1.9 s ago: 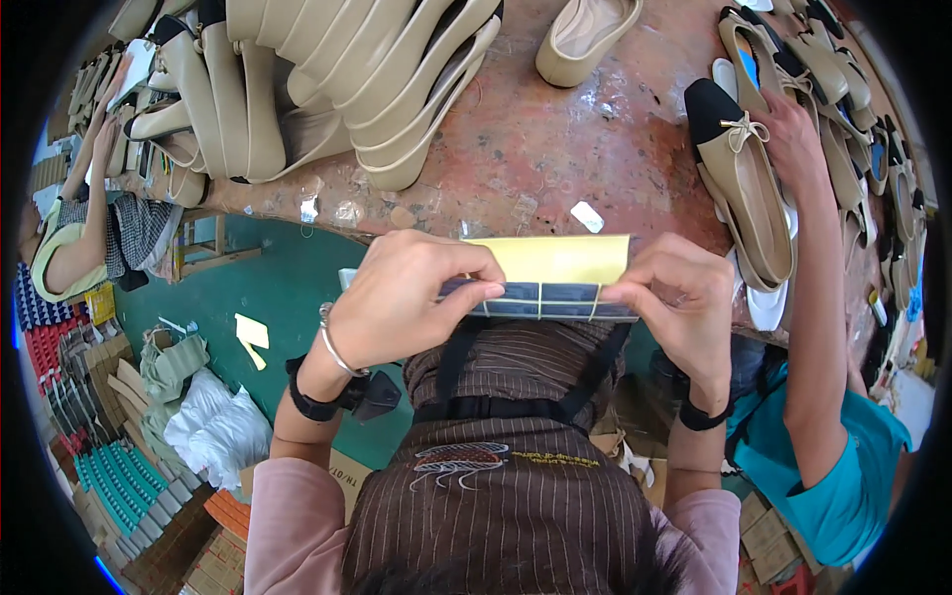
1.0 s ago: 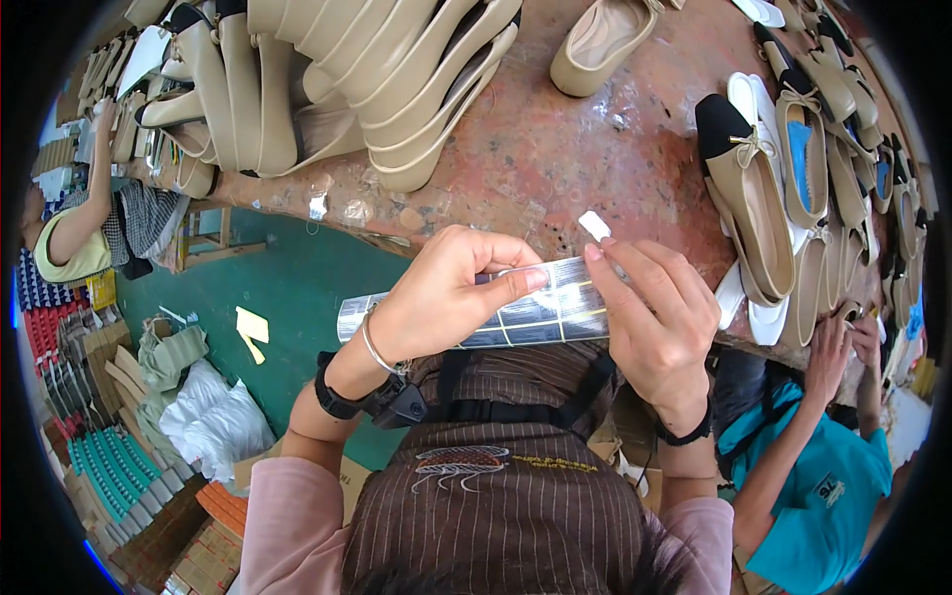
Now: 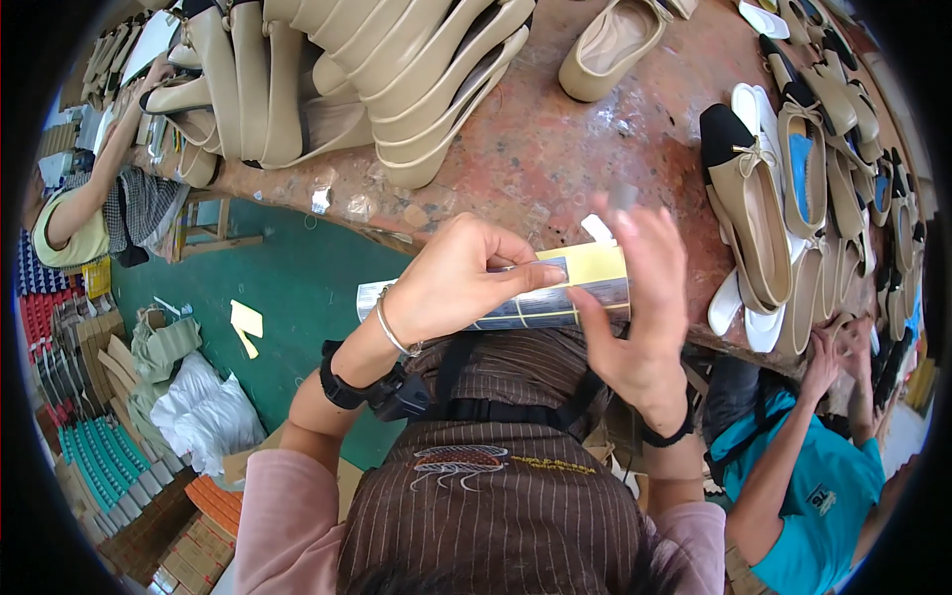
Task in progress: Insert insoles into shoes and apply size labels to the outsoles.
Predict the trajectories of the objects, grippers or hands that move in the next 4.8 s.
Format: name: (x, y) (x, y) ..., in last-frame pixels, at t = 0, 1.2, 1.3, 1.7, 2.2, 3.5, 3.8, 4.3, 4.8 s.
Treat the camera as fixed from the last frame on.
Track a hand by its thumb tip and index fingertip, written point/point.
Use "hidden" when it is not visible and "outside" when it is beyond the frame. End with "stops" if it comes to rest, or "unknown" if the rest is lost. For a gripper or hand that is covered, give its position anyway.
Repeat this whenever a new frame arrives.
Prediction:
silver label sheet with yellow backing: (513, 295) (516, 294) (513, 291) (514, 282) (544, 253) (626, 159) stops
beige flat shoe with black toe: hidden hidden hidden hidden hidden outside outside (322, 20) (465, 211)
small silver label: (622, 198) (578, 208) (579, 209) (584, 246) (587, 192) hidden (828, 173) hidden outside
small silver label: hidden hidden hidden hidden (544, 188) hidden (758, 135) hidden hidden
small silver label: hidden hidden hidden hidden hidden hidden (696, 187) (599, 80) (480, 253)
left hand: (553, 276)/(529, 291) (540, 303)/(554, 269) (541, 303)/(555, 269) (533, 283)/(518, 272) (544, 279)/(548, 239) (592, 78)/outside outside (229, 134)/(304, 69) (419, 322)/(440, 290)
right hand: (585, 289)/(597, 216) (589, 270)/(580, 220) (586, 270)/(576, 220) (584, 287)/(573, 254) (580, 255)/(579, 211) (693, 216)/(766, 183) (713, 204)/(814, 176) unknown

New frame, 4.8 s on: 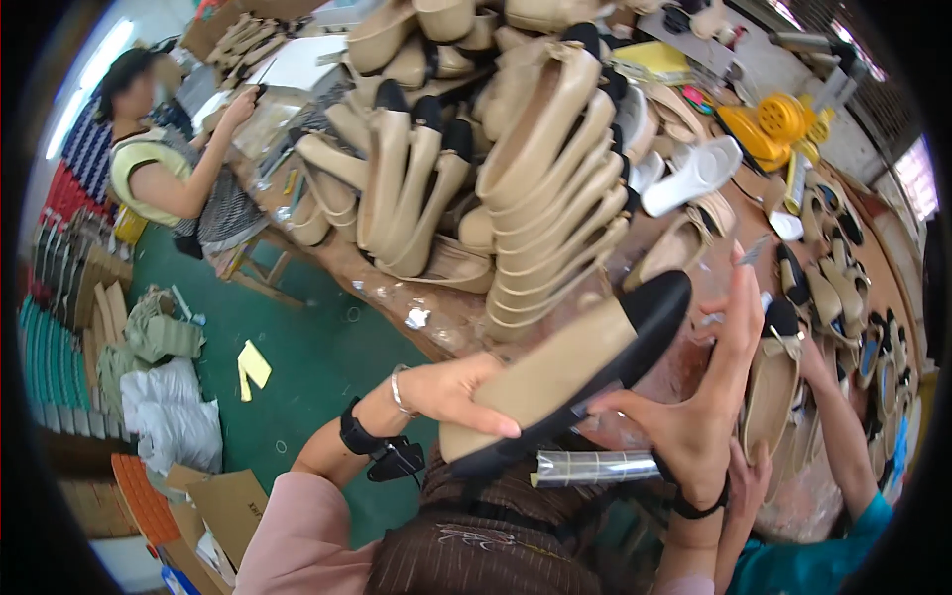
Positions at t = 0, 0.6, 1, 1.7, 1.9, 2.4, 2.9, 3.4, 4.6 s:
silver label sheet with yellow backing: (598, 467) (607, 479) (608, 462) (710, 294) stops
beige flat shoe with black toe: (565, 375) (295, 110) (355, 128) (363, 148) stops
beige flat shoe with black toe: (538, 119) (538, 119) (538, 119) (538, 119) (538, 119) (513, 110) (572, 295) (580, 390) (397, 58)
beige flat shoe with black toe: (558, 156) (558, 156) (558, 156) (558, 156) (558, 156) (558, 156) (558, 156) (558, 156) (570, 132)
small silver label: (754, 250) hidden hidden hidden hidden (759, 370) (816, 341) (716, 288) (655, 395)
small silver label: hidden hidden hidden hidden hidden (686, 410) (691, 432) (609, 423) hidden
left hand: (509, 434)/(521, 418) (304, 124)/(289, 119) (344, 133)/(331, 122) outside outside (522, 135)/(501, 120) (477, 271)/(525, 266) (510, 399)/(542, 407) (563, 175)/(547, 174)
right hand: (599, 392)/(741, 262) (559, 475)/(608, 452) (628, 455)/(666, 438) (677, 393)/(704, 341) (696, 408)/(758, 380) (691, 419)/(754, 382) (689, 434)/(804, 349) (607, 417)/(711, 300) (659, 397)/(675, 392)

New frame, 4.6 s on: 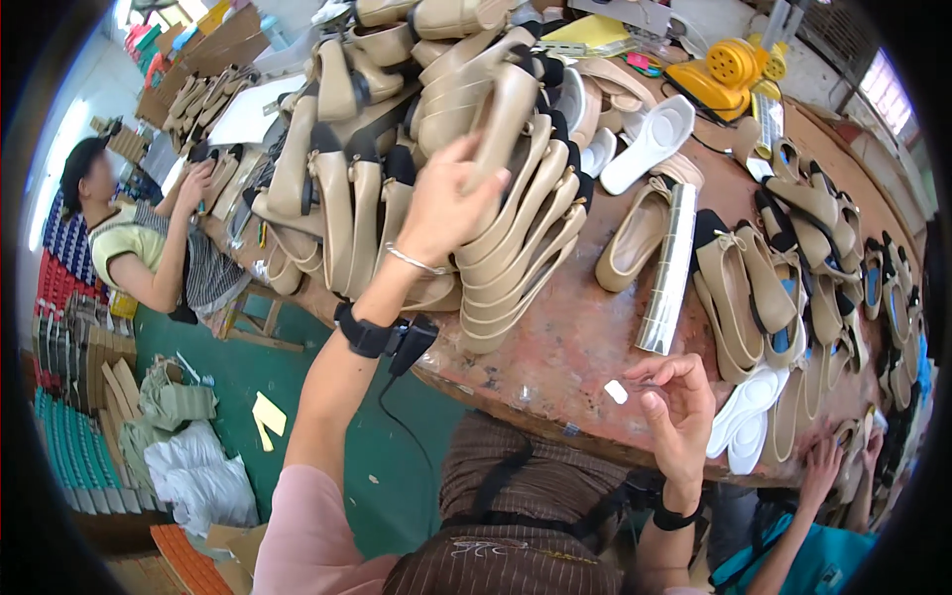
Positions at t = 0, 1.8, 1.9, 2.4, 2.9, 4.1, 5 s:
silver label sheet with yellow backing: (668, 268) (650, 320) (646, 326) (617, 410) (601, 416) (608, 406) (628, 398)
small silver label: hidden hidden hidden hidden hidden (624, 370) (643, 349)
left hand: (504, 178)/(492, 179) (613, 375)/(610, 341) (606, 373)/(606, 342) (580, 433)/(578, 420) (586, 428)/(583, 418) (582, 405)/(581, 400) (595, 403)/(602, 388)
right hand: (644, 386)/(661, 376) (625, 406)/(642, 366) (628, 405)/(653, 367) (627, 419)/(619, 392) (616, 421)/(609, 396) (611, 395)/(628, 375) (610, 383)/(647, 356)

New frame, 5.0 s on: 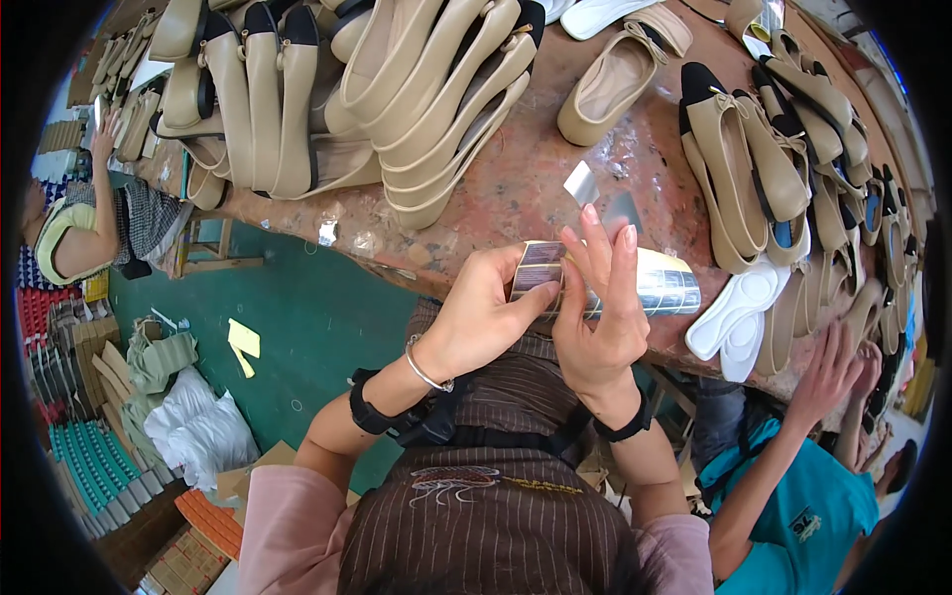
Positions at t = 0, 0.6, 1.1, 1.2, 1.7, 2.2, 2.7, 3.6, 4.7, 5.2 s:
silver label sheet with yellow backing: (602, 280) (610, 224) (548, 344) (548, 344) (548, 344) (548, 344) (548, 344) (548, 344) (548, 344) (561, 330)
beige flat shoe with black toe: (390, 37) (390, 37) (402, 7) (365, 3) (460, 176) (413, 185) outside outside stops
beige flat shoe with black toe: (428, 59) (428, 59) (428, 59) (428, 59) (428, 59) (428, 59) (428, 59) (483, 178) hidden hidden
small silver label: (620, 213) (718, 217) (787, 225) (796, 211) hidden hidden hidden hidden (630, 124) (657, 109)
small silver label: (582, 183) (600, 177) (727, 176) (737, 159) outside hidden hidden (625, 180) hidden hidden
small silver label: hidden (552, 246) (656, 252) (656, 240) (533, 213) (442, 219) hidden hidden hidden hidden
left hand: (558, 287)/(568, 266) (537, 208)/(521, 155) (415, 24)/(392, 47) (360, 8)/(351, 39) (351, 233)/(409, 179) (313, 241)/(299, 245) outside (438, 208)/(456, 182) unknown
right hand: (576, 260)/(628, 222) (577, 273)/(623, 214) (661, 262)/(785, 229) (663, 252)/(794, 211) (527, 230)/(683, 21) (597, 153)/(739, 93) (635, 169)/(721, 128) (600, 184)/(673, 104) (600, 166)/(639, 122) (618, 153)/(660, 118)

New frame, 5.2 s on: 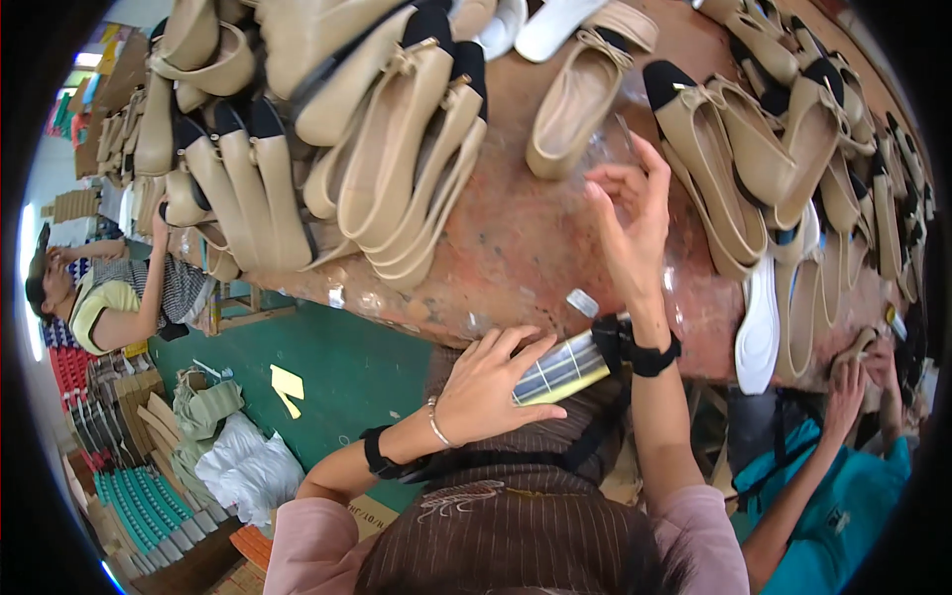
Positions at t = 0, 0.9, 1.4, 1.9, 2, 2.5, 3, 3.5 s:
silver label sheet with yellow backing: (558, 370) (579, 346) (570, 353) (524, 326) (540, 334) (543, 346) (506, 335) (493, 342)
small silver label: (625, 131) (684, 267) hidden hidden hidden hidden (600, 301) (577, 319)
left hand: (554, 413)/(553, 335) (488, 357)/(521, 318) (534, 376)/(513, 322) (526, 354)/(499, 329) (543, 360)/(526, 320) (544, 372)/(542, 309) (539, 368)/(565, 348) (539, 379)/(550, 369)
right hand: (591, 187)/(630, 139) (645, 328)/(695, 271) (634, 349)/(700, 285) (641, 335)/(705, 287) (648, 334)/(715, 289) (626, 346)/(699, 290) (592, 374)/(616, 308) (591, 379)/(588, 333)

